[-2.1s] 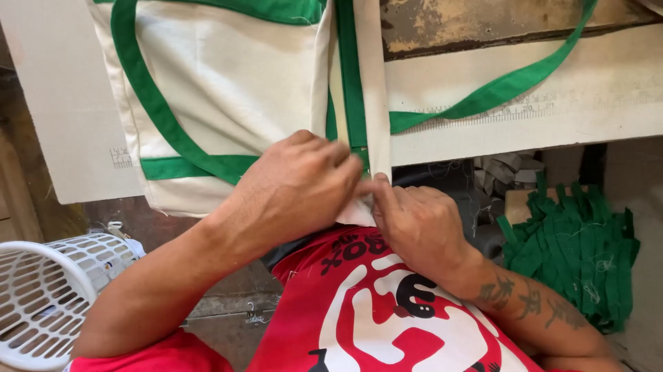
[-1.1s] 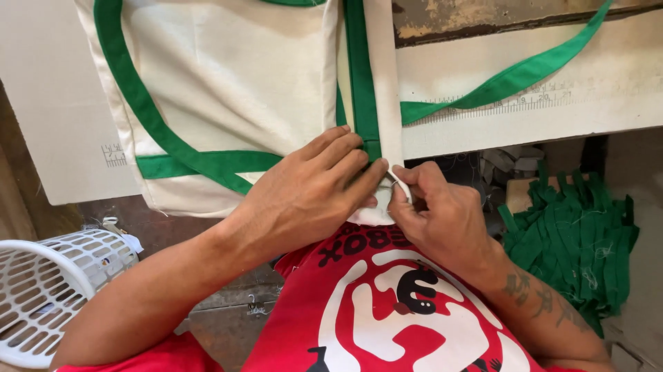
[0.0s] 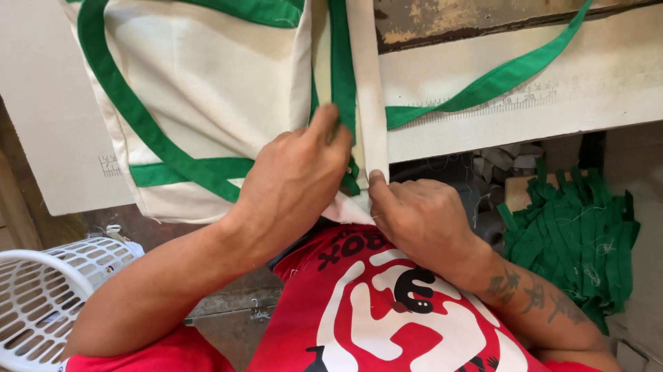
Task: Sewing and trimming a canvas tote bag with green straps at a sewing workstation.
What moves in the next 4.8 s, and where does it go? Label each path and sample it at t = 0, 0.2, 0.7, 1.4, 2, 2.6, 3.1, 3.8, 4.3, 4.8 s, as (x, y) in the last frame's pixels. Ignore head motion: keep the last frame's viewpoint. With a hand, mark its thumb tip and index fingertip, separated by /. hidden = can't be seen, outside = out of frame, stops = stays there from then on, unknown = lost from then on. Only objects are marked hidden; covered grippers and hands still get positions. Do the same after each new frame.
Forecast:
canvas tote bag with green straps: (233, 101) (232, 104) (233, 103) (231, 103) (224, 101) (221, 91) (204, 39) (208, 36) (214, 37) (216, 38)
left hand: (315, 161)/(331, 155) (334, 164)/(350, 134) (360, 173)/(357, 137) (354, 154)/(361, 128) (356, 127)/(347, 91) (354, 130)/(352, 96) (344, 77)/(348, 39) (408, 194)/(384, 183) (327, 78)/(342, 48) (328, 73)/(347, 48)
right hand: (374, 194)/(372, 179) (385, 188)/(388, 192) (376, 189)/(374, 176) (504, 93)/(487, 97) (371, 145)/(363, 91) (371, 144)/(351, 90) (372, 91)/(348, 32) (365, 54)/outside (365, 76)/(355, 47) (365, 84)/(349, 50)

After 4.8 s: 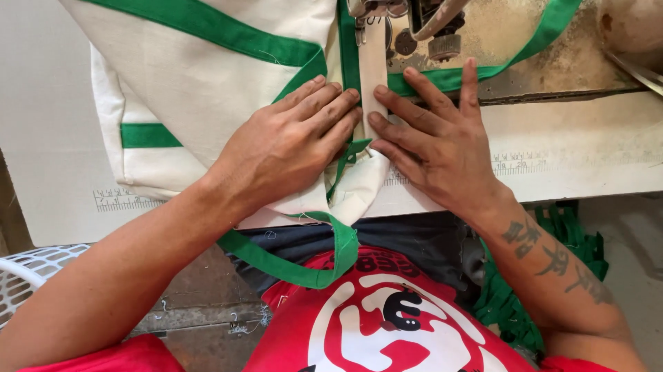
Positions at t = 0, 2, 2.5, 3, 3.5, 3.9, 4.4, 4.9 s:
canvas tote bag with green straps: (233, 91) (210, 30) (218, 36) (204, 70) (191, 76) (180, 79) (188, 74) (192, 85)
left hand: (340, 131)/(360, 110) (338, 83)/(363, 56) (214, 122)/(261, 106) (388, 142)/(417, 132) (371, 133)/(359, 91) (361, 166)/(354, 110) (355, 164)/(365, 108) (358, 158)/(366, 89)
right hand: (374, 140)/(362, 113) outside (480, 132)/(491, 115) (370, 155)/(403, 123) (389, 134)/(409, 114) (368, 148)/(381, 140) (377, 153)/(382, 132) (374, 129)/(368, 91)

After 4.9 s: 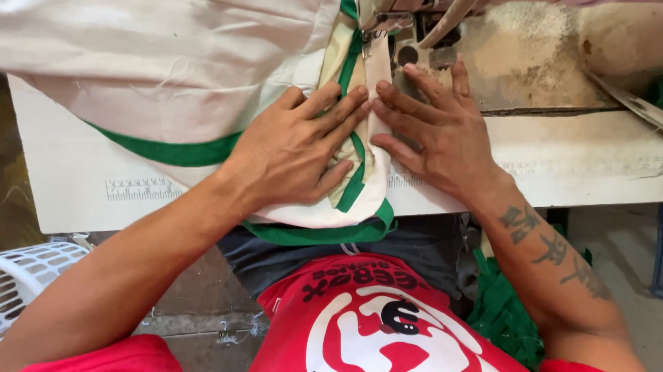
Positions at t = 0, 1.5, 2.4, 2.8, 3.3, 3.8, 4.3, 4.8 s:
canvas tote bag with green straps: (207, 88) (215, 84) (196, 85) (217, 94) (208, 94) (203, 98) (199, 71) (203, 100)
left hand: (357, 162)/(368, 99) (336, 183)/(336, 187) (355, 149)/(339, 115) (365, 145)/(364, 118) (354, 148)/(373, 99) (344, 160)/(367, 115) (338, 132)/(360, 91) (347, 199)/(345, 204)
right hand: (373, 137)/(369, 101) (371, 97)/(370, 53) (382, 164)/(366, 152) (383, 167)/(369, 151) (390, 171)/(368, 153) (388, 160)/(368, 140) (386, 133)/(363, 114) (374, 127)/(360, 115)

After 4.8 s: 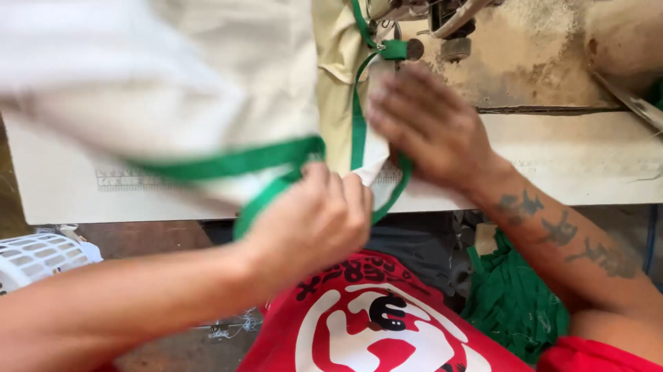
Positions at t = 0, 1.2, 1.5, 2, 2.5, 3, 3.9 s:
canvas tote bag with green straps: (202, 88) (197, 87) (194, 92) (200, 76) (196, 64) (197, 61) (193, 74)
left hand: (349, 194)/(346, 199) (353, 115)/(366, 80) (357, 119)/(382, 78) (348, 101)/(371, 65) (357, 34)/outside (358, 19)/outside (356, 117)/(379, 80)
right hand: (378, 121)/(364, 109) (384, 170)/(367, 149) (384, 152)/(369, 132) (385, 139)/(369, 118) (379, 124)/(365, 107) (383, 124)/(365, 97) (425, 132)/(409, 58)

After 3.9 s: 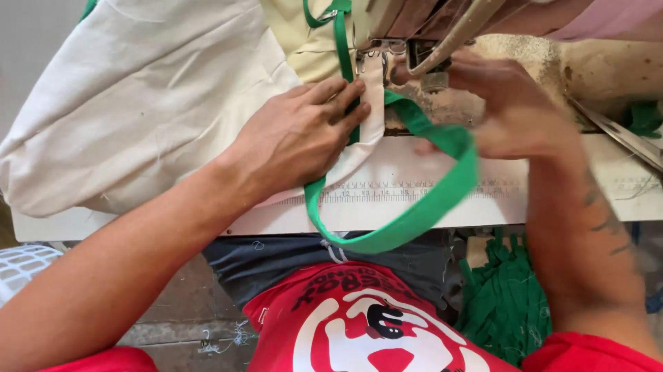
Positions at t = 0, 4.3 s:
canvas tote bag with green straps: (192, 98) (148, 172)
large metal scissors: (630, 141) (572, 142)
left hand: (348, 138)/(370, 103) (276, 192)/(279, 188)
right hand: (414, 154)/(398, 85) (555, 163)/(547, 164)

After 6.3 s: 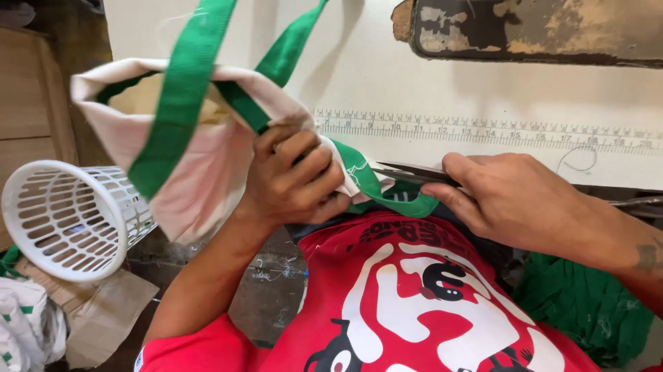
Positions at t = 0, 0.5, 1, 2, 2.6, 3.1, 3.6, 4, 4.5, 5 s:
canvas tote bag with green straps: (202, 139) (196, 149) (196, 153) (192, 152) (219, 101) outside stops
large metal scissors: (487, 186) (468, 170) (447, 157) (435, 160) outside outside outside outside outside outside
left hand: (351, 187)/(331, 174) (343, 163)/(351, 170) (326, 158)/(329, 171) (328, 159)/(328, 165) outside outside outside (483, 52)/(471, 64) (413, 7)/outside (485, 72)/(474, 73)
right hand: (432, 196)/(465, 188) (432, 185)/(470, 180) (412, 175)/(447, 173) (388, 177)/(432, 186) outside (428, 105)/(444, 66) (529, 63)/(539, 50) (537, 33)/(512, 9) (538, 45)/(507, 46) outside

